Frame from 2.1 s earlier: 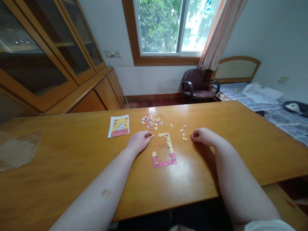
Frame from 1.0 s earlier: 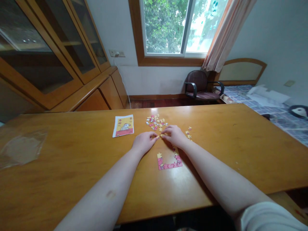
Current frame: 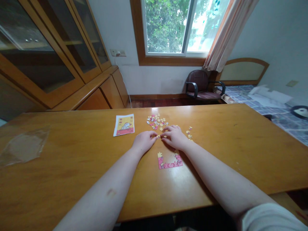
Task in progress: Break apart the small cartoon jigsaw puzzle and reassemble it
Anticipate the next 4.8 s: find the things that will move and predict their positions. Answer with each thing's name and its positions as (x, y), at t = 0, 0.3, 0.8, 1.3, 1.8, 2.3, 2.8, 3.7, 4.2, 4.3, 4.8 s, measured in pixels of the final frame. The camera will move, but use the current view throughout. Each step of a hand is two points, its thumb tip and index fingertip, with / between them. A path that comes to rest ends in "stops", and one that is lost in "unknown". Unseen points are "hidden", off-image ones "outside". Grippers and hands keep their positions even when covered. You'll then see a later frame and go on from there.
right hand: (163, 139)/(161, 137) (163, 139)/(161, 137) (166, 136)/(165, 135) (165, 136)/(165, 136) (165, 137)/(164, 137) (165, 137)/(164, 137) (164, 138)/(164, 138) (165, 138)/(163, 138) (165, 138)/(164, 138) (165, 137)/(164, 138) (168, 134)/(167, 133)

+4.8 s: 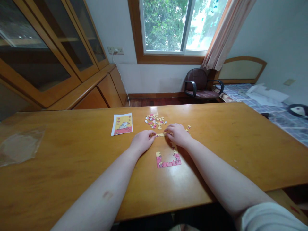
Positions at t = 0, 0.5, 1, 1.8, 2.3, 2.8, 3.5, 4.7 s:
yellow jigsaw corner piece: (189, 126) (191, 125) (193, 124) (188, 125) (166, 130) (161, 136) (157, 136) (156, 137)
left hand: (154, 136)/(155, 135) (153, 135)/(154, 134) (153, 135)/(154, 134) (153, 135)/(154, 134) (160, 137)/(161, 137) (160, 137)/(159, 138) (149, 133)/(152, 132) (151, 136)/(155, 135)
right hand: (167, 133)/(165, 132) (187, 129)/(191, 130) (194, 125)/(194, 125) (188, 128)/(190, 128) (164, 135)/(167, 129) (160, 140)/(163, 135) (161, 136)/(161, 136) (159, 138)/(158, 138)

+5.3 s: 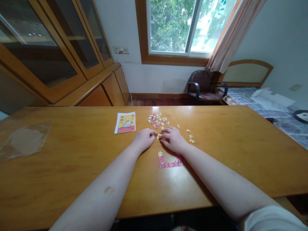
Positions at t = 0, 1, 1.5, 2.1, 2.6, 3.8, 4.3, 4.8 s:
yellow jigsaw edge piece: (188, 131) (187, 133) (187, 133) (187, 134) (187, 131) (161, 138) (160, 137) (158, 140)
yellow jigsaw edge piece: (178, 126) (180, 129) (184, 136) stops
left hand: (153, 136)/(157, 135) (152, 135)/(156, 135) (152, 135)/(156, 135) (152, 135)/(156, 135) (152, 135)/(156, 135) (160, 138)/(159, 140) (160, 136)/(158, 138) (154, 133)/(155, 133)
right hand: (161, 140)/(159, 140) (183, 130)/(179, 131) (188, 134)/(187, 134) (187, 136)/(188, 134) (189, 136)/(189, 135) (163, 140)/(164, 138) (163, 139)/(161, 139) (161, 142)/(158, 143)

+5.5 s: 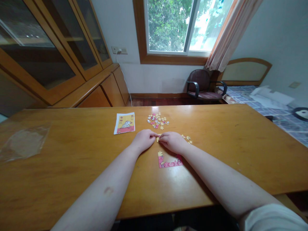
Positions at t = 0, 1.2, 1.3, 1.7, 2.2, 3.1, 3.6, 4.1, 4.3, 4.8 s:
yellow jigsaw edge piece: (183, 135) (182, 135) (181, 135) (176, 133) (162, 136) (160, 143) stops
right hand: (160, 142)/(159, 143) (184, 137)/(184, 138) (184, 137)/(183, 139) (177, 134)/(177, 134) (165, 136)/(165, 134) (164, 143)/(163, 143) (162, 143)/(161, 144) (162, 143)/(161, 143) (163, 143)/(161, 143) (161, 145)/(159, 145)

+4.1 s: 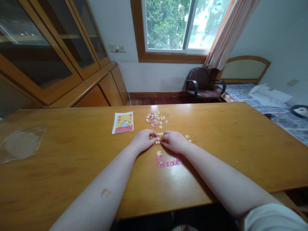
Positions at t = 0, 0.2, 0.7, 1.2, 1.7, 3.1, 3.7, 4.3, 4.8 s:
yellow jigsaw edge piece: (187, 137) (187, 137) (187, 137) hidden hidden (184, 134) (182, 135) (180, 133) (162, 137)
right hand: (161, 142)/(160, 143) (161, 143)/(160, 143) (160, 144)/(158, 144) (183, 128)/(182, 130) (187, 140)/(188, 140) (186, 134)/(186, 134) (187, 139)/(184, 139) (182, 137)/(181, 136) (162, 136)/(167, 135)

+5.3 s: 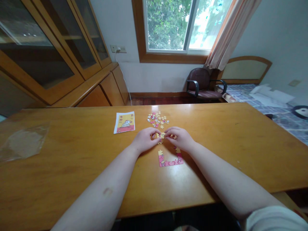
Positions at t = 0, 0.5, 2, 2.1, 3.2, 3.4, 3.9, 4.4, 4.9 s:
yellow jigsaw edge piece: (162, 136) (161, 143) (160, 145) (160, 145) (160, 145) (160, 145) (160, 145) hidden hidden
yellow jigsaw edge piece: hidden hidden hidden (189, 141) (183, 134) (182, 135) (160, 147) stops
right hand: (167, 138)/(165, 138) (164, 144)/(162, 145) (190, 140)/(187, 138) (193, 142)/(189, 139) (187, 138)/(186, 137) (186, 137)/(184, 137) (163, 147)/(161, 147) stops

